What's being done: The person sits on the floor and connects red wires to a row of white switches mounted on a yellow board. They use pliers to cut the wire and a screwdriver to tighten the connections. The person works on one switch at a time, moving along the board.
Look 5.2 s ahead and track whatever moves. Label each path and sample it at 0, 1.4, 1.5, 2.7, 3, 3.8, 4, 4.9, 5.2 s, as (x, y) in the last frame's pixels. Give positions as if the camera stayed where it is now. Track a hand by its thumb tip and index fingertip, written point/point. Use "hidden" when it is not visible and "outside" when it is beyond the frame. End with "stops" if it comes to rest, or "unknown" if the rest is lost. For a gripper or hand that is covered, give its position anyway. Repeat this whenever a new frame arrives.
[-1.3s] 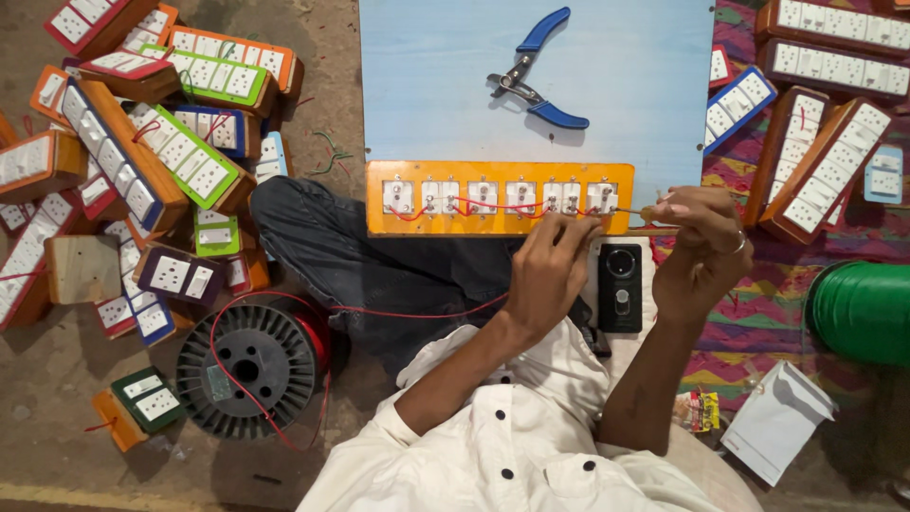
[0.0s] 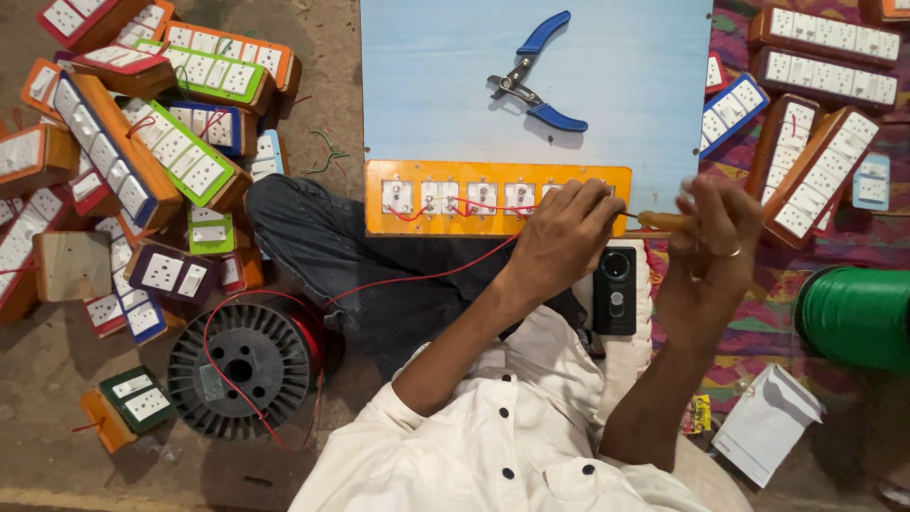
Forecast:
blue-handled pliers: (529, 85) (709, 124) (706, 180) (563, 271) (588, 264) (645, 247) (634, 250) (543, 82) (543, 82)
screwdriver with amber handle: (658, 220) (527, 158) (527, 158) (527, 158) (527, 158) (527, 158) (527, 158) (556, 157) (566, 157)
long red wire: (434, 276) (408, 305) (377, 283) (402, 252) (411, 273) (423, 264) (426, 252) (379, 251) (382, 245)
left hand: (608, 225)/(618, 202) (531, 273)/(524, 243) (497, 255)/(489, 240) (542, 257)/(531, 241) (550, 263)/(531, 265) (607, 218)/(590, 200) (618, 240)/(584, 218) (535, 217)/(508, 218) (532, 215)/(517, 204)
right hand: (684, 226)/(694, 197) (702, 120)/(686, 133) (710, 181)/(674, 190) (551, 273)/(568, 254) (557, 289)/(570, 271) (630, 250)/(650, 224) (625, 256)/(646, 238) (524, 153)/(529, 148) (569, 146)/(567, 153)

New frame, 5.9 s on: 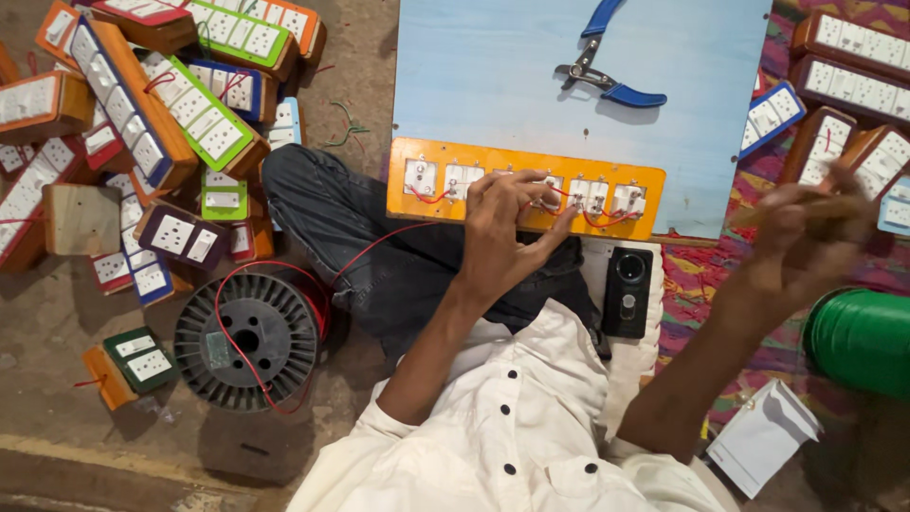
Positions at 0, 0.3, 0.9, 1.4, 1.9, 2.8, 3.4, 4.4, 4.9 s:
screwdriver with amber handle: (775, 210) (601, 230) (590, 239) (593, 234) (595, 231) (608, 207) (597, 213) (588, 209) (589, 213)
long red wire: (398, 230) (404, 235) (384, 232) (387, 231) (403, 246) stops
left hand: (570, 209)/(545, 200) (552, 227)/(524, 230) (535, 226)/(534, 204) (536, 227)/(534, 213) (528, 232)/(548, 205) (566, 215)/(551, 196) (551, 217)/(559, 194) (538, 221)/(557, 194) (537, 228)/(561, 195)
right hand: (745, 209)/(810, 183) (580, 224)/(597, 216) (570, 219)/(579, 210) (571, 210)/(582, 203) (573, 209)/(584, 203) (621, 209)/(662, 193) (608, 214)/(609, 206) (583, 212)/(603, 185) (579, 214)/(600, 190)

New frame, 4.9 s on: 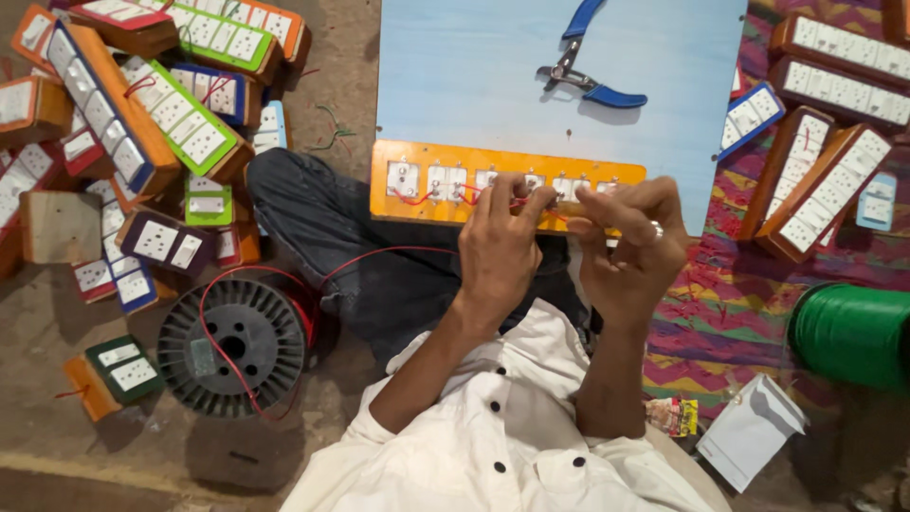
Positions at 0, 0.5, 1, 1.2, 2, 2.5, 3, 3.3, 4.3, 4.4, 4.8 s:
blue-handled pliers: (579, 68) (579, 68) (587, 58) (628, 41) (515, 256) (540, 269) (555, 269) (570, 244) (619, 213) (608, 169) (576, 68)
screwdriver with amber handle: (580, 210) (580, 215) (550, 149) stops
long red wire: (398, 249) (394, 238) (380, 241) (379, 241) (387, 245) (386, 250) (390, 257) (396, 245) (394, 247) (380, 247) (369, 243)
left hand: (530, 226)/(552, 193) (539, 223)/(529, 195) (502, 218)/(498, 201) (501, 214)/(500, 198) (499, 225)/(483, 204) (516, 251)/(493, 226) (521, 245)/(492, 258) (524, 216)/(522, 205) (568, 228)/(515, 209) (535, 223)/(487, 213) (510, 209)/(493, 198)
right hand: (571, 212)/(591, 188) (586, 214)/(621, 199) (570, 92)/(588, 39) (594, 84)/(639, 10) (503, 272)/(501, 244) (524, 264)/(540, 246) (533, 269)/(547, 254) (563, 248)/(589, 208) (593, 204)/(629, 184) (588, 177)/(629, 141) (555, 145)/(561, 143)

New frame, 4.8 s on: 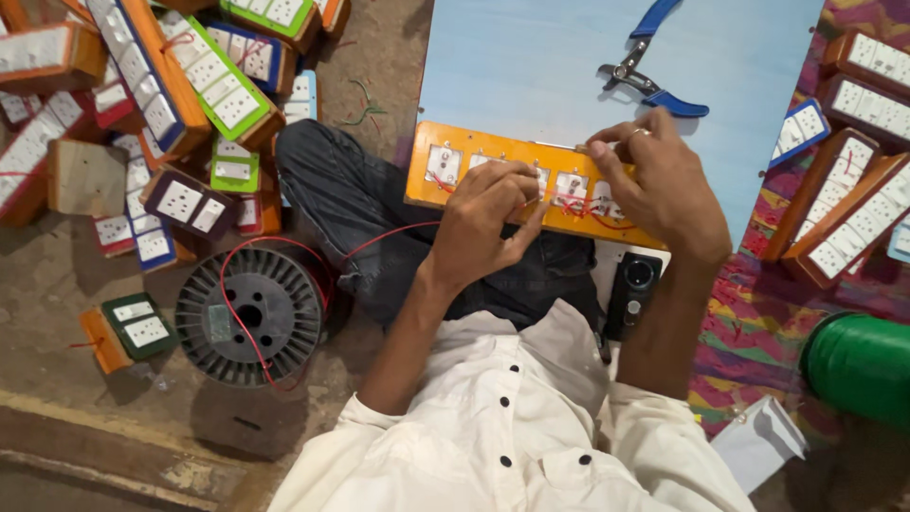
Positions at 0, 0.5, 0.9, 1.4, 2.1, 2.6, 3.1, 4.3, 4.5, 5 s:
screwdriver with amber handle: (589, 148) (644, 152) (587, 199) (598, 212) hidden hidden hidden (597, 240) (576, 228) (571, 238)
left hand: (546, 208)/(531, 195) (545, 201)/(534, 186) (545, 202)/(537, 187) (545, 201)/(531, 194) (532, 200)/(531, 192) (535, 202)/(533, 193) (533, 202)/(527, 195) (552, 192)/(529, 189) (535, 192)/(529, 187) (526, 193)/(527, 190)
right hand: (597, 146)/(601, 144) (639, 155)/(679, 119) (567, 192)/(589, 178) (554, 228)/(589, 201) (593, 212)/(573, 214) (595, 216)/(579, 220) (558, 210)/(549, 203) (562, 225)/(580, 216) (556, 207)/(568, 201) (551, 209)/(563, 200)

